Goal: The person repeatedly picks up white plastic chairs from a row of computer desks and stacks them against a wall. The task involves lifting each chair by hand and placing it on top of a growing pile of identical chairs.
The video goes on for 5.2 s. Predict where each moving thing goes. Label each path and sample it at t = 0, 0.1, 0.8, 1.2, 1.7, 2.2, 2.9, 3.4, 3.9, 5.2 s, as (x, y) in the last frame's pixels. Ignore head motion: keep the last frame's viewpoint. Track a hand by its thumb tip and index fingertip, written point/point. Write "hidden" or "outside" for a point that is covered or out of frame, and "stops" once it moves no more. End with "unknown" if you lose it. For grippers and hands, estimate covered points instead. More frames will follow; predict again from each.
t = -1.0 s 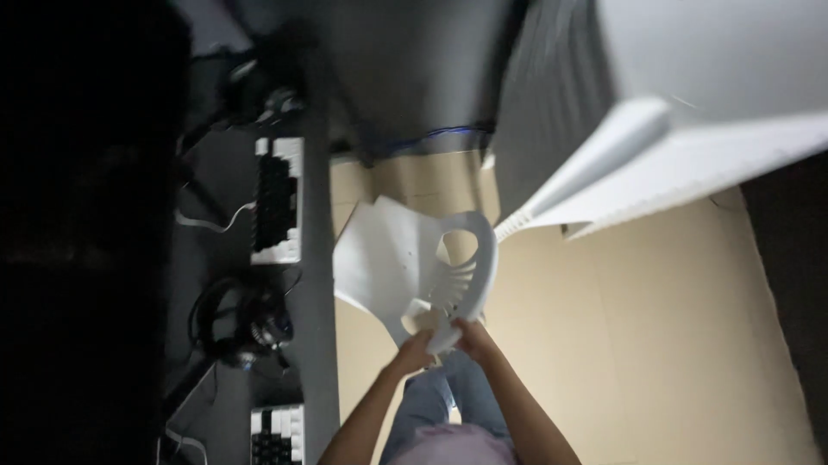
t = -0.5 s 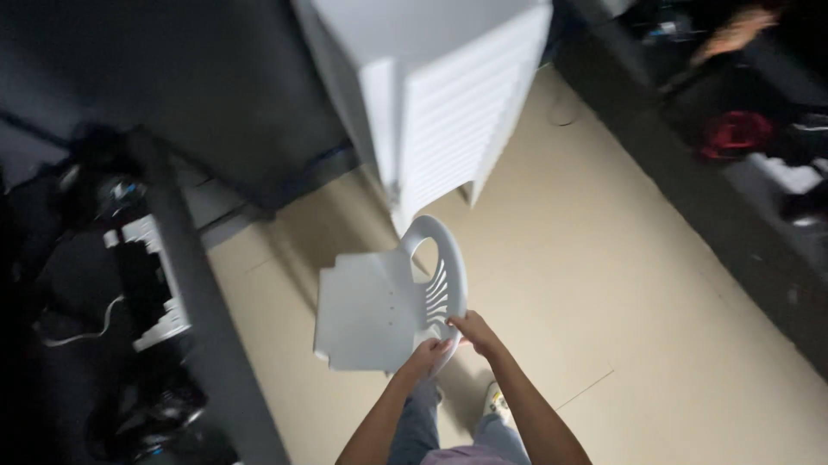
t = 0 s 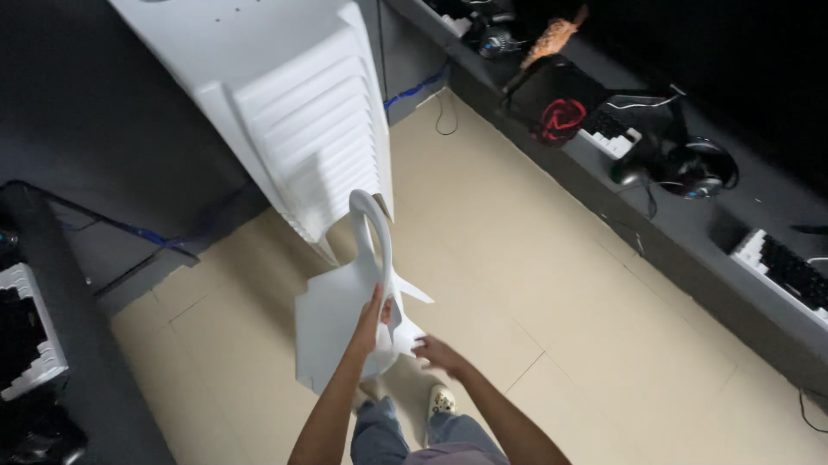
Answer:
white plastic chair: (360, 314) (369, 309) (452, 291) (452, 279) (453, 281) (457, 263) (426, 194) (361, 63) outside outside
left hand: (380, 288)/(391, 304) (387, 277)/(399, 296) (399, 184)/(427, 206) (384, 159)/(402, 160) (414, 297)/(401, 303) (391, 295)/(412, 301) (304, 237)/(330, 241) (96, 159)/(180, 149) outside outside
right hand: (413, 349)/(413, 340) (418, 360)/(426, 351) (481, 328)/(492, 332) (477, 304)/(491, 306) (508, 301)/(515, 301) (544, 266)/(537, 267) (552, 190)/(530, 192) (582, 14)/(530, 55) outside outside

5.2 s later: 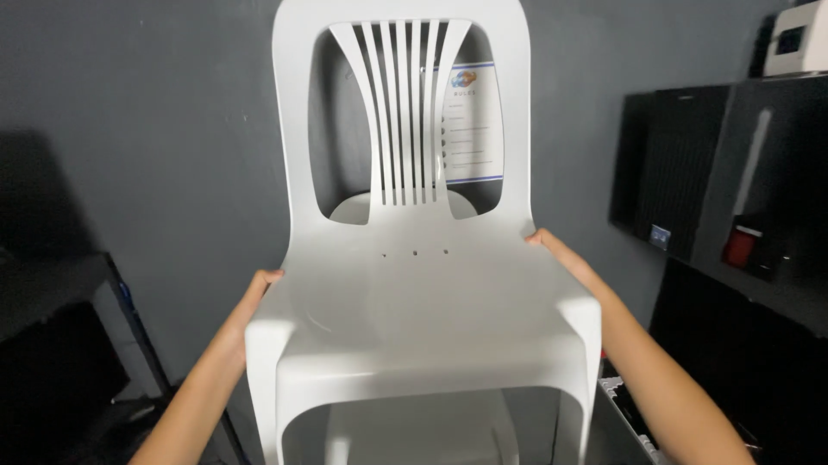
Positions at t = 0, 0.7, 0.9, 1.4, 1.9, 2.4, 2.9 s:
white plastic chair: (415, 258) (424, 252) (428, 252) (417, 311) (420, 362) stops
left hand: (281, 272)/(313, 281) (288, 267)/(312, 280) (299, 262)/(321, 275) (332, 330)/(342, 340) (356, 383)/(339, 378) (358, 382)/(337, 380) (365, 385)/(365, 381)
right hand: (531, 239)/(526, 253) (531, 230)/(513, 246) (530, 233)/(510, 245) (492, 297)/(478, 307) (483, 348)/(491, 345) (482, 351)/(497, 349) (480, 357)/(490, 336)

